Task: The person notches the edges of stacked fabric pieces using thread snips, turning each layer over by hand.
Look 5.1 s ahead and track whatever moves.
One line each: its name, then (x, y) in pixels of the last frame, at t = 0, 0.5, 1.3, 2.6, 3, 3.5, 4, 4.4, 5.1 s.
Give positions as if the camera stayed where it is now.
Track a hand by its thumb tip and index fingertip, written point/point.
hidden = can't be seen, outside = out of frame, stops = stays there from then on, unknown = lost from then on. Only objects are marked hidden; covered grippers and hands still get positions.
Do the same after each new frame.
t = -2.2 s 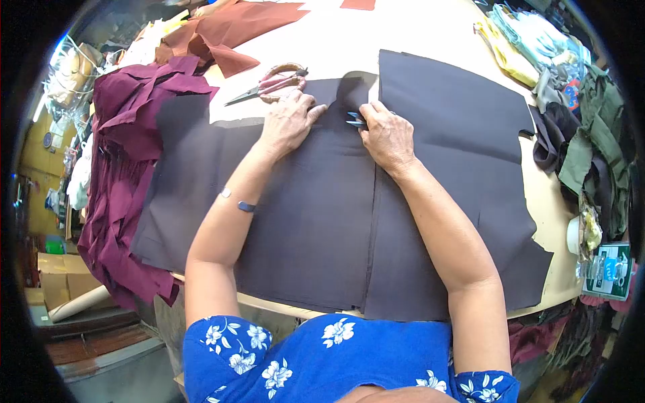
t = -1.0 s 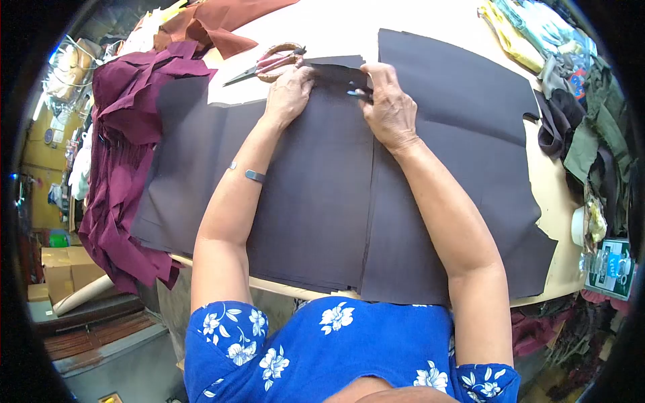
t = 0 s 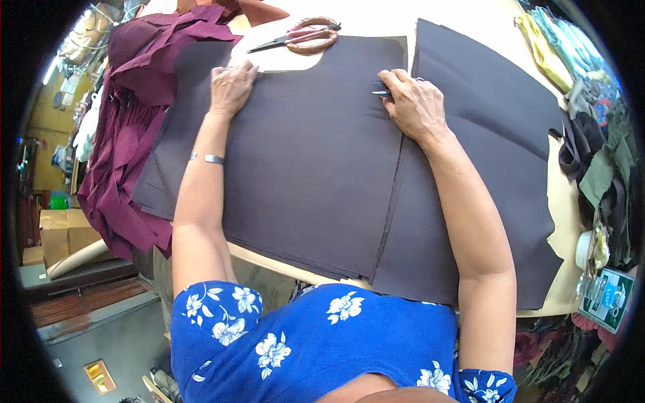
small black thread snips: (383, 90) (383, 95) (382, 96) (534, 173) (553, 277) (540, 270) (539, 281) (585, 208) (535, 232)
large scissors with wrapped handles: (298, 37) (298, 37) (300, 37) (321, 40) stops
dark grey fabric panel: (292, 161) (294, 162) (309, 151) stops
dark grey fabric panel: (484, 161) (484, 161) (484, 161) (474, 173) (464, 194) (472, 202) (473, 190) (474, 200) (438, 177)
left hand: (257, 68)/(249, 70) (233, 77)/(222, 63) (284, 48)/(284, 29) (454, 238)/(467, 229) (465, 207)/(465, 199) (489, 229)/(495, 195) (437, 222)/(463, 217) (480, 159)/(487, 148) (410, 112)/(414, 88)
right hand: (385, 96)/(387, 79) (383, 98)/(386, 87) (383, 98)/(385, 86) (525, 174)/(526, 163) (540, 264)/(546, 248) (535, 265)/(542, 250) (535, 283)/(542, 268) (585, 202)/(595, 185) (526, 220)/(534, 205)

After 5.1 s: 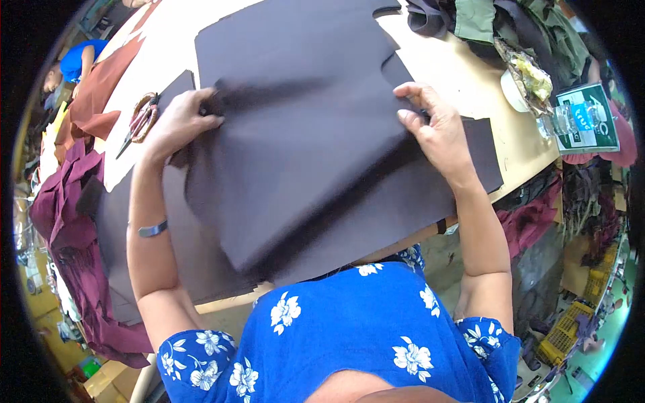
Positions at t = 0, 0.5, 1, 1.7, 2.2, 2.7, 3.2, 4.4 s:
small black thread snips: (423, 116) (378, 132) (374, 133) (374, 133) (369, 133) (384, 200) (419, 175) (417, 151)
dark grey fabric panel: (302, 141) (287, 144) (286, 145) (289, 146) (282, 175) (293, 191) (294, 183) (313, 173)
left hand: (218, 121)/(214, 97) (286, 64)/(298, 33) (260, 66)/(289, 47) (269, 58)/(297, 39) (337, 121)/(347, 99) unknown
right hand: (402, 112)/(399, 91) (377, 132)/(369, 110) (379, 135)/(366, 114) (380, 134)/(366, 112) (372, 133)/(363, 114) (380, 191)/(371, 161) (397, 170)/(407, 141) (422, 121)/(402, 147)

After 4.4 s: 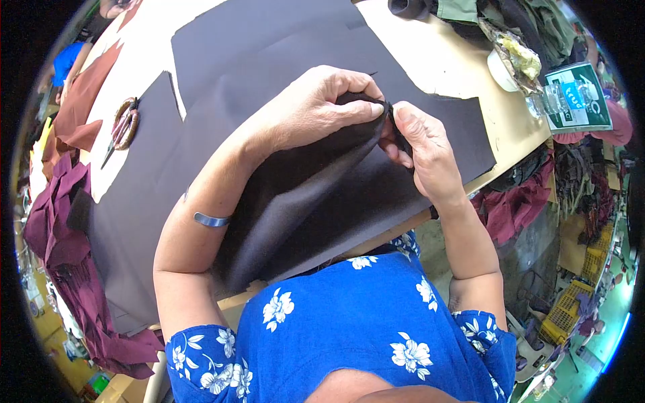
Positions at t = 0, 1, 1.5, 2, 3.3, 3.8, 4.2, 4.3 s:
small black thread snips: (399, 136) (363, 122) (296, 99) (228, 103) (182, 124) (168, 141) (184, 113) (184, 109)
dark grey fabric panel: (292, 166) (287, 164) (271, 175) (204, 220) (188, 222) (193, 219) stops
left hand: (379, 111)/(374, 110) (246, 90)/(233, 73) (252, 90)/(251, 96) (97, 246)/(85, 219) (100, 258)/(92, 234) (102, 258)/(94, 235) (103, 254)/(95, 233) (101, 252)/(94, 232)
right hand: (402, 103)/(383, 133) (358, 126)/(346, 105) (276, 103)/(274, 95) (221, 119)/(215, 104) (188, 125)/(169, 116) (171, 128)/(150, 127) (189, 113)/(185, 103) (189, 110)/(183, 98)

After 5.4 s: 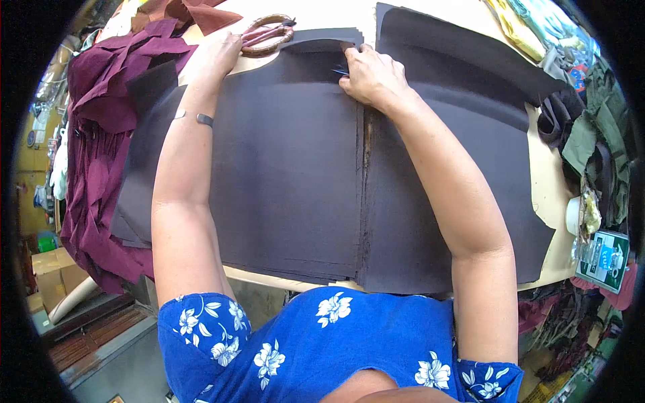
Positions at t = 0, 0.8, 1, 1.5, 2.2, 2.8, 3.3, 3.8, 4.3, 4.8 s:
small black thread snips: (344, 72) hidden hidden hidden (337, 66) (445, 153) (510, 239) (514, 239) (484, 271) (509, 261)
large scissors with wrapped handles: (258, 37) (255, 36) (256, 36) (250, 25) (266, 37) (276, 34) stops
dark grey fabric panel: (262, 166) (270, 172) (274, 167) (286, 166) (338, 156) stops
dark grey fabric panel: (469, 141) (469, 141) (469, 141) (469, 141) (469, 141) (470, 150) (419, 160) (421, 170) (429, 167) (428, 137)
left hand: (228, 45)/(230, 43) (234, 42)/(247, 22) (234, 39)/(246, 27) (235, 43)/(245, 18) (245, 45)/(256, 27) (428, 218)/(447, 215) (394, 69)/(394, 48) (381, 175)/(410, 181) (405, 127)/(416, 121) (383, 137)/(358, 136)
right hand: (346, 78)/(352, 57) (345, 56)/(332, 44) (338, 53)/(328, 44) (347, 63)/(315, 44) (356, 64)/(329, 48) (551, 110)/(540, 80) (505, 237)/(515, 217) (507, 236)/(518, 217) (485, 261)/(514, 235) (564, 131)/(566, 109)

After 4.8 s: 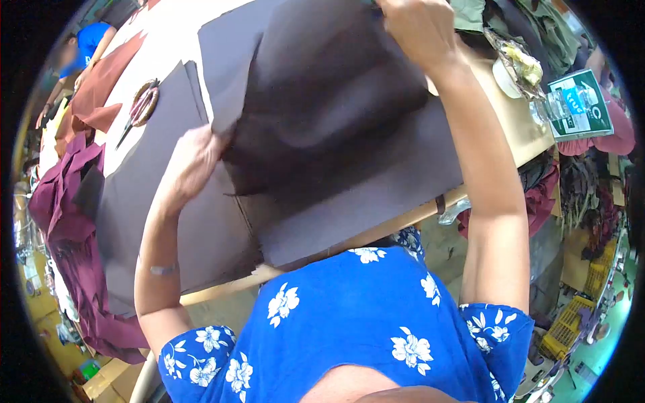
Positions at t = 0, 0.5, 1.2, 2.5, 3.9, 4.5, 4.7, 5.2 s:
small black thread snips: (436, 160) (459, 136) (408, 113) (414, 140) (383, 132) (379, 132) (379, 136) (375, 137)
dark grey fabric panel: (322, 101) (331, 124) (314, 128) (315, 139) (289, 148) stops
left hand: (229, 130)/(221, 141) (234, 142)/(237, 123) (211, 128)/(213, 104) (282, 64)/(280, 46) (285, 49)/(298, 38) (296, 43)/(302, 24) stops
right hand: outside (433, 119)/(451, 98) (400, 111)/(404, 64) (406, 143)/(390, 114) (372, 133)/(367, 111) (379, 136)/(368, 114) (376, 139)/(367, 119) (371, 142)/(364, 122)

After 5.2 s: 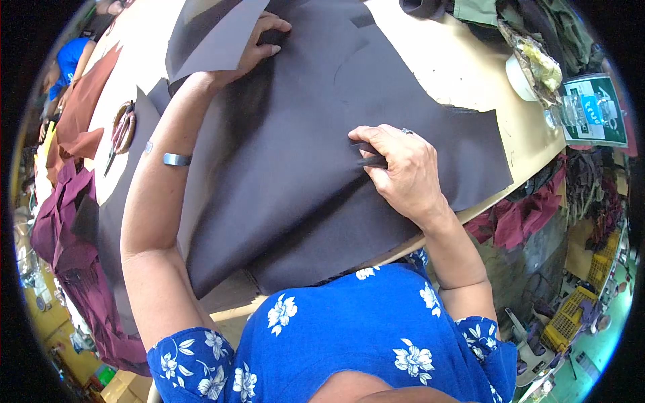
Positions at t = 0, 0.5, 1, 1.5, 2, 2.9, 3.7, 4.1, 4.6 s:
small black thread snips: (372, 155) (368, 155) (372, 210) (421, 188) (405, 162) (393, 149) (352, 145) hidden hidden
dark grey fabric panel: (277, 156) (275, 186) (272, 215) (277, 185) (283, 192) (283, 200) (294, 193) (288, 191) (180, 256)
left hand: (274, 45)/(284, 25) (330, 129)/(338, 110) (342, 183)/(357, 125) (368, 145)/(370, 116) (374, 132)/(365, 126) (388, 124)/(382, 121) (267, 108)/(266, 87) (257, 137)/(279, 115) (95, 257)/(89, 232)
right hand: (368, 160)/(359, 140) (366, 159)/(360, 134) (370, 206)/(360, 172) (389, 192)/(403, 150) (421, 128)/(383, 145) (375, 145)/(393, 110) (330, 152)/(324, 122) (315, 126)/(320, 104) (212, 120)/(222, 114)

